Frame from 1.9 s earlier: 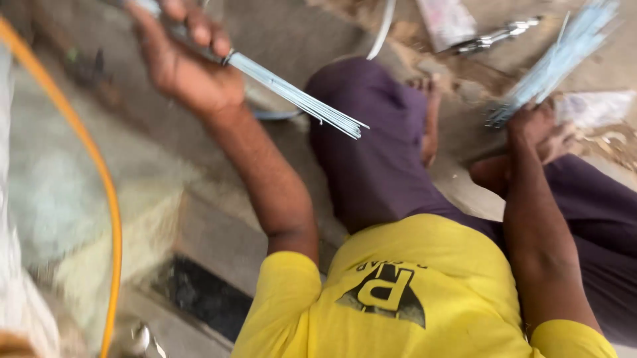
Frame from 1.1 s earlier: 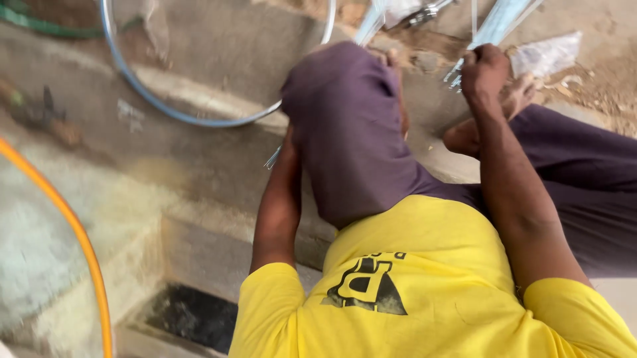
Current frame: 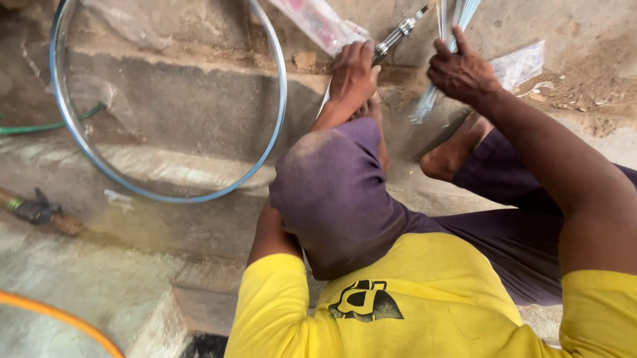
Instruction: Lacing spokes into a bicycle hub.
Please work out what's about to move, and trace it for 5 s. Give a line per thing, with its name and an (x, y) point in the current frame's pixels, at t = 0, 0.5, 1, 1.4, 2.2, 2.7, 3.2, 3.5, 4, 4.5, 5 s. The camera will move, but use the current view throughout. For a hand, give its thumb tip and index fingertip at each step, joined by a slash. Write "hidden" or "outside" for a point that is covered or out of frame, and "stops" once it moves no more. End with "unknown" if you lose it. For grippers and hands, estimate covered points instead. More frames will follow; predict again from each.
silver bicycle hub: (396, 36) (394, 58) (230, 131) outside outside (499, 320) (505, 313) (499, 307) (508, 279) (513, 274) (522, 268)
large pile of bluish spokes: (453, 42) (494, 9) (471, 56) stops
handful of silver spokes: hidden hidden outside (510, 94) (574, 180) outside outside outside outside outside outside
left hand: (378, 69)/(370, 46) (391, 64)/(392, 48) (233, 121)/(232, 90) (121, 357)/(44, 227) (506, 291)/(486, 257) (524, 224)/(533, 182) (533, 223)/(552, 177) (540, 214)/(556, 183) (541, 194)/(559, 168) (544, 192)/(566, 164) (540, 179)/(569, 156)
right hand: (443, 77)/(438, 71) (485, 19)/(481, 28) (482, 10)/(475, 26) (510, 81)/(491, 91) unknown

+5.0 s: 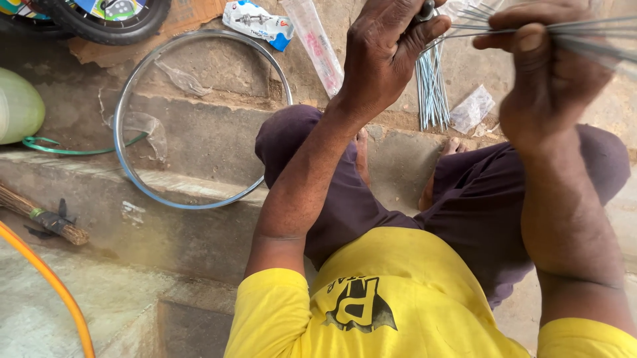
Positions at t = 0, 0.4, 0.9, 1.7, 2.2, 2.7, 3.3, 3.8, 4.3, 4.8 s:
handful of silver spokes: (549, 30) (524, 34) (480, 37) (533, 32) (532, 28) (521, 33) (525, 38) (521, 25) (519, 33) (509, 43)
right hand: (531, 34)/(499, 26) (504, 45)/(483, 31) (471, 42)/(468, 44) (511, 37)/(485, 26) (510, 38)/(491, 28) (474, 40)/(470, 40) (500, 48)/(479, 33) (473, 43)/(470, 44) (492, 46)/(475, 29) (467, 48)/(465, 50)

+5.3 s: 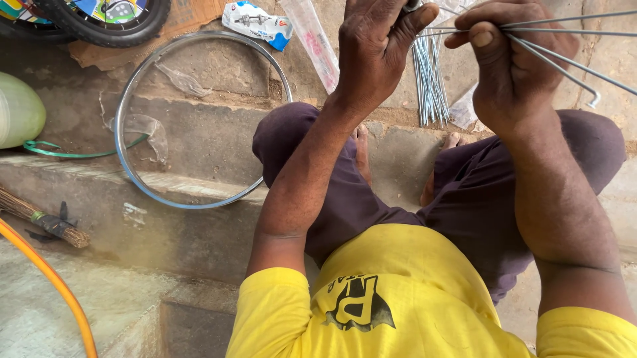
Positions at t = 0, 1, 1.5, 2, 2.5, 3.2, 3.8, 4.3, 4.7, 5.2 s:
silver bicycle hub: (412, 5) (409, 5) (413, 7) (416, 10) (414, 8) (415, 10) (421, 14) (427, 23) (441, 35) (452, 50)
handful of silver spokes: (508, 30) (522, 14) (493, 25) (493, 27) (474, 31) (519, 16) (523, 4) (481, 28) (494, 37) (479, 42)
left hand: (431, 21)/outside (428, 17)/outside (432, 21)/outside (434, 24)/outside (431, 20)/outside (434, 28)/outside (444, 34)/outside (447, 45)/(447, 5) (461, 59)/(463, 23) (464, 70)/(473, 36)
right hand: (485, 41)/(470, 25) (476, 30)/(465, 34) (472, 31)/(460, 27) (465, 29)/(454, 28) (498, 15)/(474, 12) (491, 35)/(465, 12) (502, 20)/(472, 2) (469, 26)/(465, 31) (566, 13)/(534, 5) (508, 13)/(493, 24)

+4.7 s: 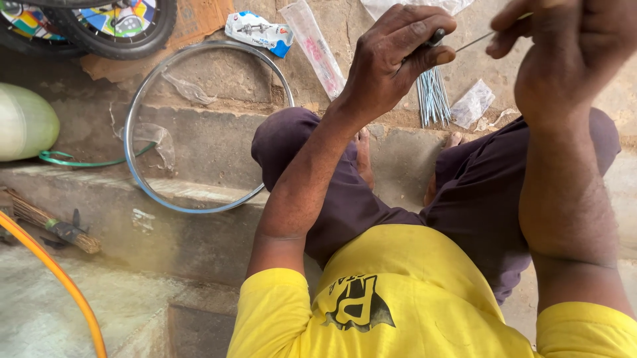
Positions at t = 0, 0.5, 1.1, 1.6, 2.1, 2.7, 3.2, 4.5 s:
silver bicycle hub: (432, 39) (444, 53) (429, 32) outside (409, 10) (439, 24) (443, 20) (454, 30)
handful of silver spokes: (483, 39) (469, 44) hidden hidden hidden hidden hidden hidden
handful of silver spokes: hidden hidden hidden hidden (434, 38) outside outside outside
left hand: (452, 61)/(453, 27) (457, 72)/(463, 39) (447, 47)/(443, 14) outside (424, 15)/outside (456, 33)/(448, 2) (467, 34)/outside (471, 46)/(469, 11)
right hand: (550, 13)/(520, 7) (494, 16)/(481, 27) (458, 62)/(470, 59) (432, 87)/(432, 82) (436, 53)/(436, 57) outside outside outside

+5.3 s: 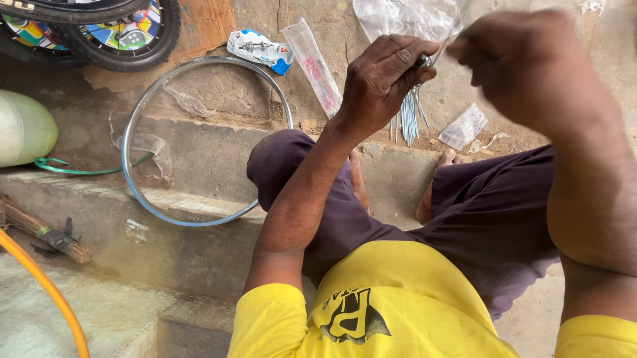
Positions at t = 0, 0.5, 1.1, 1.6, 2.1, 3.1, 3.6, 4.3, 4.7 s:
silver bicycle hub: (423, 63) (423, 64) (427, 67) (411, 59) (413, 62) (415, 60) (371, 55) (368, 46) (371, 62)
handful of silver spokes: (453, 32) (461, 36) (470, 42) (487, 36) (477, 35) (443, 49) hidden hidden hidden
left hand: (436, 77)/(436, 49) (436, 77)/(439, 48) (436, 76)/(443, 51) (422, 61)/(423, 35) (425, 64)/(427, 37) (424, 60)/(429, 34) (377, 46)/(384, 28) (379, 59)/(368, 39) (385, 68)/(375, 47)

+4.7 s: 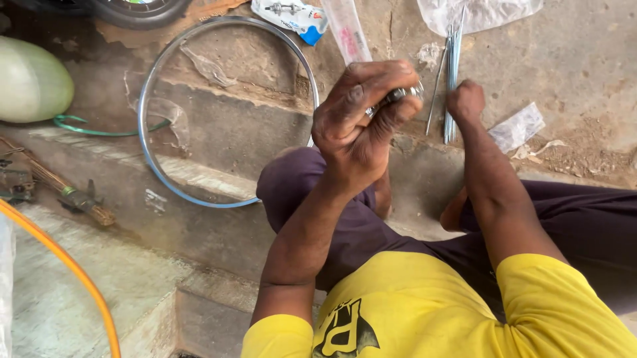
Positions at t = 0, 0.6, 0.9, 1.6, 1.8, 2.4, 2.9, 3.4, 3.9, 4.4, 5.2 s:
silver bicycle hub: (396, 97) (394, 113) (410, 127) (440, 116) (445, 121) (448, 125) (447, 123) (446, 126) (448, 128) (447, 134) (452, 142)
handful of silver spokes: hidden (499, 51) (560, 39) (578, 137) (570, 139) (570, 136) (557, 137) (528, 157) (502, 175) (501, 160) (505, 143)
left hand: (413, 106)/(404, 79) (420, 111)/(418, 89) (433, 131)/(434, 111) (457, 126)/(457, 104) (462, 133)/(464, 109) (470, 131)/(473, 108) (462, 127)/(469, 105) (462, 129)/(470, 106) (463, 133)/(473, 106) (462, 138)/(474, 111) (462, 140)/(476, 120)
right hand: (454, 90)/(458, 89) (494, 57)/(487, 55) outside (576, 162)/(549, 127) (593, 161)/(566, 113) outside/(612, 108) (617, 139)/(568, 114) unknown

